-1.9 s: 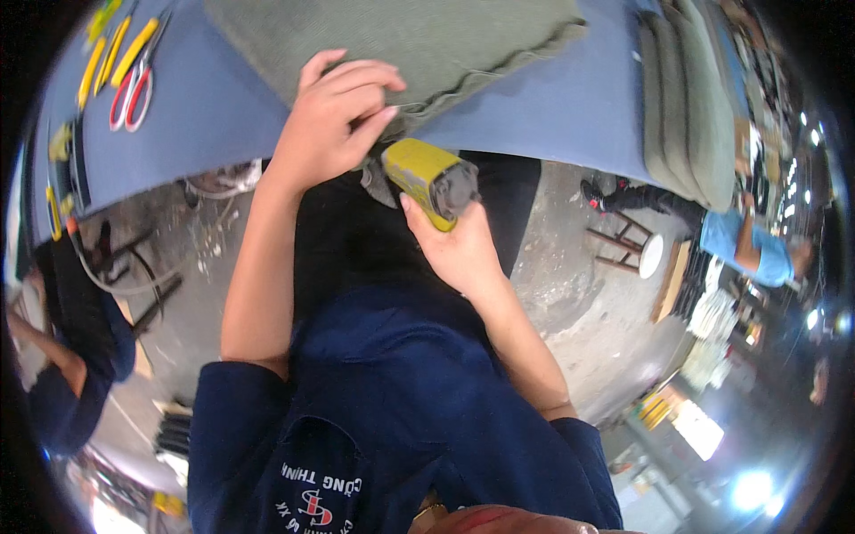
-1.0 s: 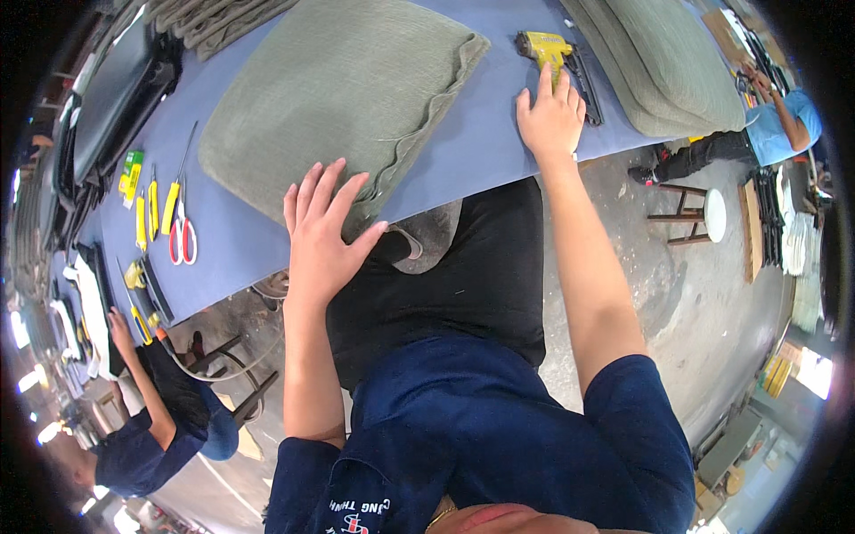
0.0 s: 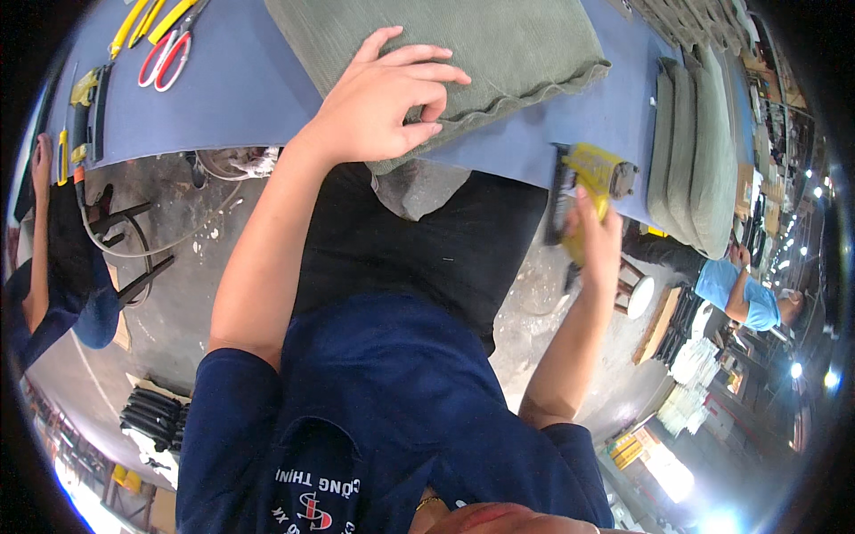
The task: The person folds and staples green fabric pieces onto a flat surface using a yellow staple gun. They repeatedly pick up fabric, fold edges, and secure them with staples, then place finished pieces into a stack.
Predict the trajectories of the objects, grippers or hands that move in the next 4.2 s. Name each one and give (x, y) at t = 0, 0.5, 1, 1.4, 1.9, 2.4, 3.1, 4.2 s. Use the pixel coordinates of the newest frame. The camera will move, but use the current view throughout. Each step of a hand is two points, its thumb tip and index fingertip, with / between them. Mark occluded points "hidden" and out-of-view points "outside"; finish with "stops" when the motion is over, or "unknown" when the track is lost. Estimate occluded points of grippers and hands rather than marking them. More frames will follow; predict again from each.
yellow pneumatic staple gun: (588, 194) (484, 198) (468, 192) (560, 204) (614, 127) (612, 123) (612, 122) (608, 135)
green fabric-covered cushion: (448, 56) (458, 57) (438, 67) (428, 4) stops
yellow and blue handled screwdriver: (174, 16) (174, 16) (174, 16) (174, 16) (174, 16) (183, 11) outside (366, 224)
left hand: (430, 122)/(412, 118) (437, 121)/(417, 115) (437, 126)/(420, 117) (328, 126)/(312, 108) (293, 33)/(274, 5) (177, 36)/(157, 25) (118, 73)/(120, 91) (394, 269)/(377, 217)
right hand: (578, 192)/(571, 197) (457, 215)/(457, 208) (442, 215)/(446, 202) (540, 217)/(540, 220) (588, 144)/(606, 118) (578, 138)/(591, 118) (577, 140)/(591, 120) (468, 188)/(468, 163)

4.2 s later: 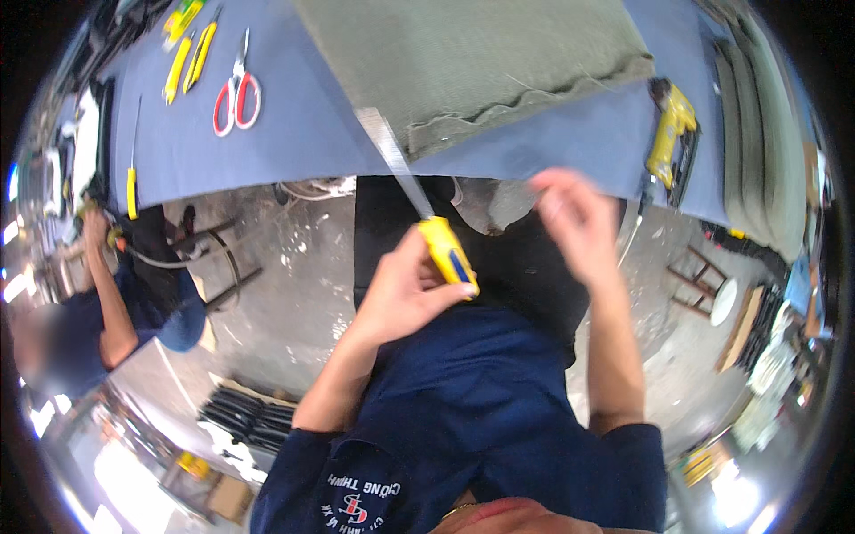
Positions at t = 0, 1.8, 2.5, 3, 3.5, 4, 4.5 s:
green fabric-covered cushion: (468, 56) (480, 76) (481, 73) (483, 70) (485, 66) (486, 64) (479, 60)
yellow and blue handled screwdriver: (442, 247) (600, 255) (548, 249) (566, 264) (533, 273) (537, 274) (528, 275)
left hand: (471, 290)/(453, 240) (455, 127)/(379, 94) (450, 123)/(391, 90) unknown
right hand: (539, 207)/(537, 180) (609, 258)/(601, 239) (555, 255)/(552, 235) (574, 262)/(566, 247) (545, 257)/(522, 249) (546, 260)/(520, 260) (532, 259)/(515, 266)

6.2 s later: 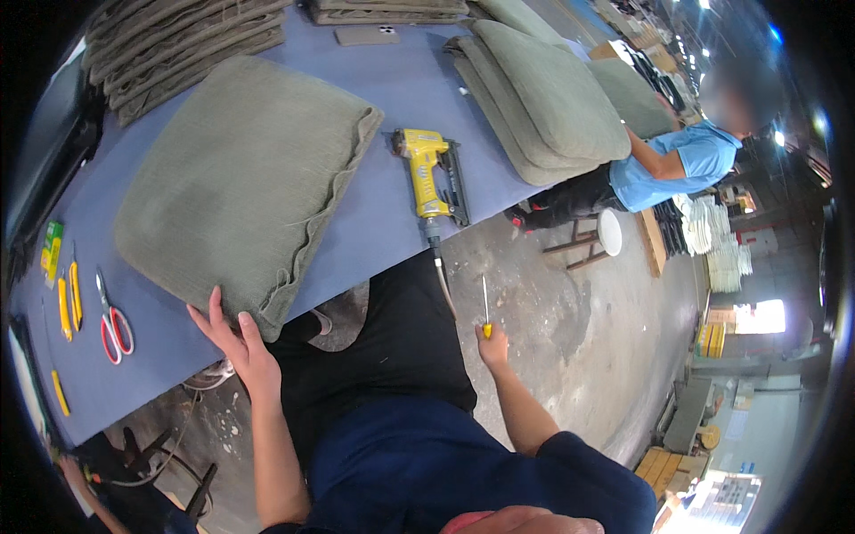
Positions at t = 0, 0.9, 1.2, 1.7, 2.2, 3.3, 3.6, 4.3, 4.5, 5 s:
green fabric-covered cushion: (247, 187) (244, 190) (242, 191) (242, 188) (240, 219) (262, 298) (293, 311) (270, 235) (289, 228) (304, 205)
yellow and blue handled screwdriver: (488, 328) (496, 164) stops
left hand: (239, 315)/(215, 291) (243, 316)/(216, 294) (212, 316)/(196, 305) (224, 279)/(232, 270) (226, 328)/(230, 312) (93, 388)/(119, 344) (71, 299)/(86, 254) unknown
right hand: (477, 325)/(486, 325) (387, 214)/(382, 204) (364, 229)/(360, 225) (361, 226)/(357, 220) (443, 268)/(430, 272) (560, 352)/(485, 238) (447, 362)/(473, 279) (403, 330)/(441, 240) (426, 324)/(444, 250) (426, 306)/(449, 244)

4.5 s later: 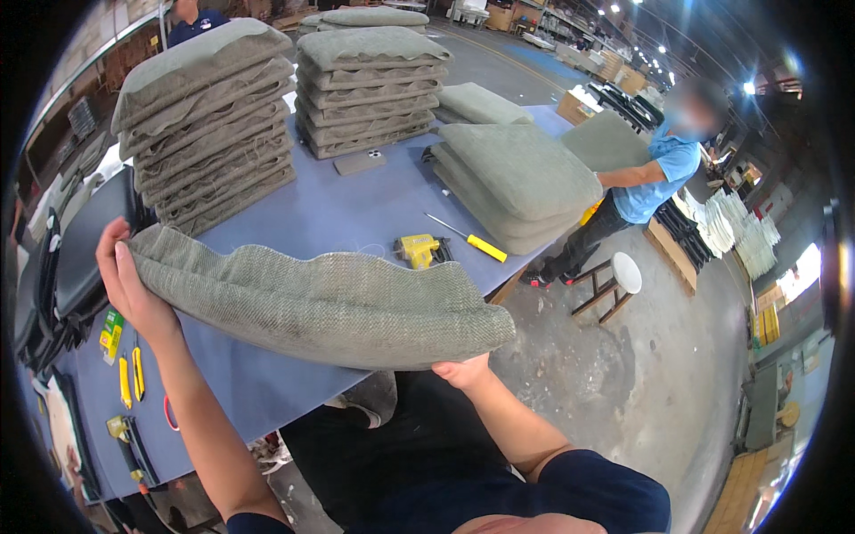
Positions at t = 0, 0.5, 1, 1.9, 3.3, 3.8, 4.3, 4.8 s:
green fabric-covered cushion: (321, 307) (329, 295) (326, 307) (307, 313) (295, 294) (135, 309) (125, 329) (236, 314)
left hand: (116, 248)/(119, 220) (317, 339)/(232, 304) (360, 369)/(316, 353) (132, 276)/(84, 271) (115, 237)/(128, 222) unknown
right hand: (425, 369)/(433, 317) (432, 363)/(445, 316) (415, 380)/(436, 319) (465, 339)/(446, 321) (455, 311)/(477, 265) (102, 281)/(118, 194) (127, 344)/(126, 247) (379, 320)/(414, 237)

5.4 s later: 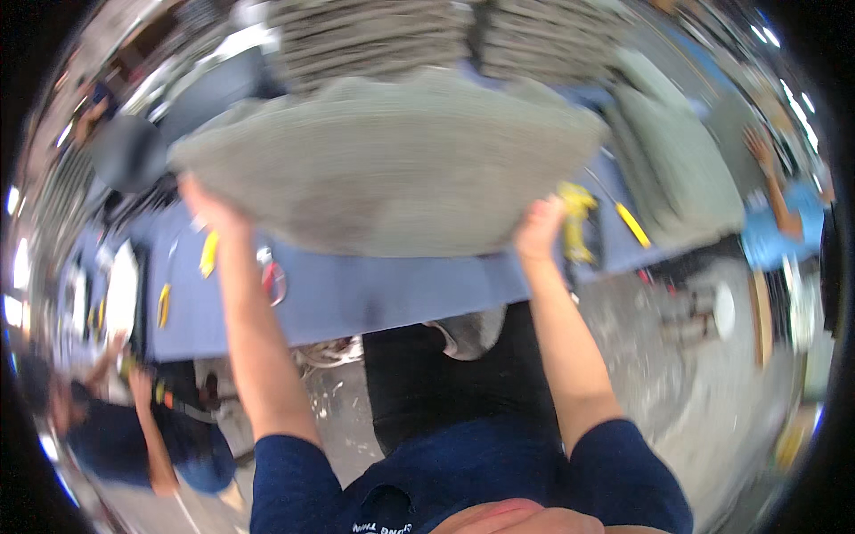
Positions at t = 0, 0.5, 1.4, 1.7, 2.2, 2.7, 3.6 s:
green fabric-covered cushion: (387, 167) (449, 155) (415, 160) (418, 165) (429, 169) (426, 173) (420, 182)
yellow and blue handled screwdriver: (632, 224) (632, 224) (638, 206) (690, 99) (671, 94) (627, 85) (683, 41)
left hand: (198, 172)/(203, 154) (499, 113)/(489, 45) (517, 172)/(464, 110) (508, 150)/(452, 81) (508, 142)/(453, 77) (508, 146)/(451, 77) (521, 168)/(465, 95)
right hand: (530, 186)/(525, 182) (556, 187)/(532, 176) (634, 209)/(636, 202) (709, 81)/(707, 60) unknown

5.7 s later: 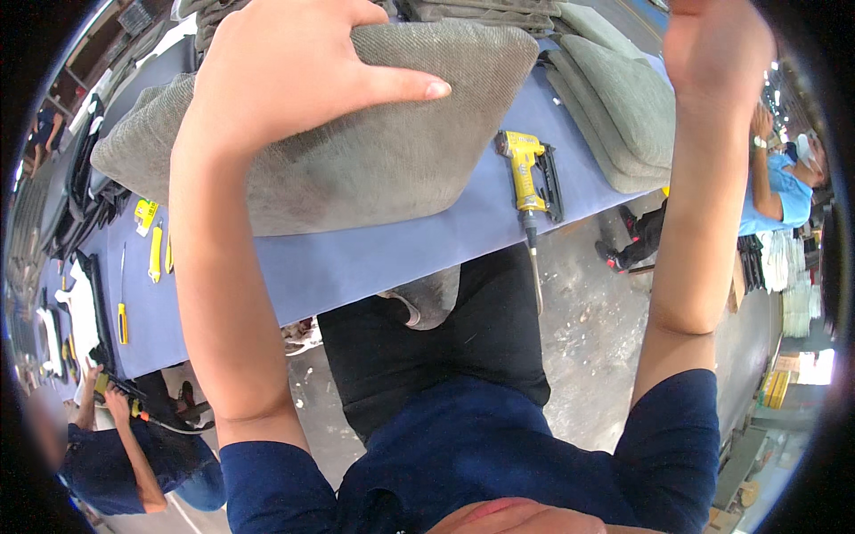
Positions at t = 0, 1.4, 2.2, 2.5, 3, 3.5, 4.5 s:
green fabric-covered cushion: (334, 140) (344, 150) (350, 144) (350, 146) (297, 164) (283, 229) (308, 173)
yellow and blue handled screwdriver: hidden (515, 7) hidden (727, 101) (607, 249) (524, 259) (452, 58)
left hand: (436, 93)/(372, 23) (404, 148)/(359, 70) (399, 154)/(356, 78) (399, 144)/(357, 70) (116, 203)/(75, 195) (83, 291)/(102, 232) (330, 212)/(264, 140)

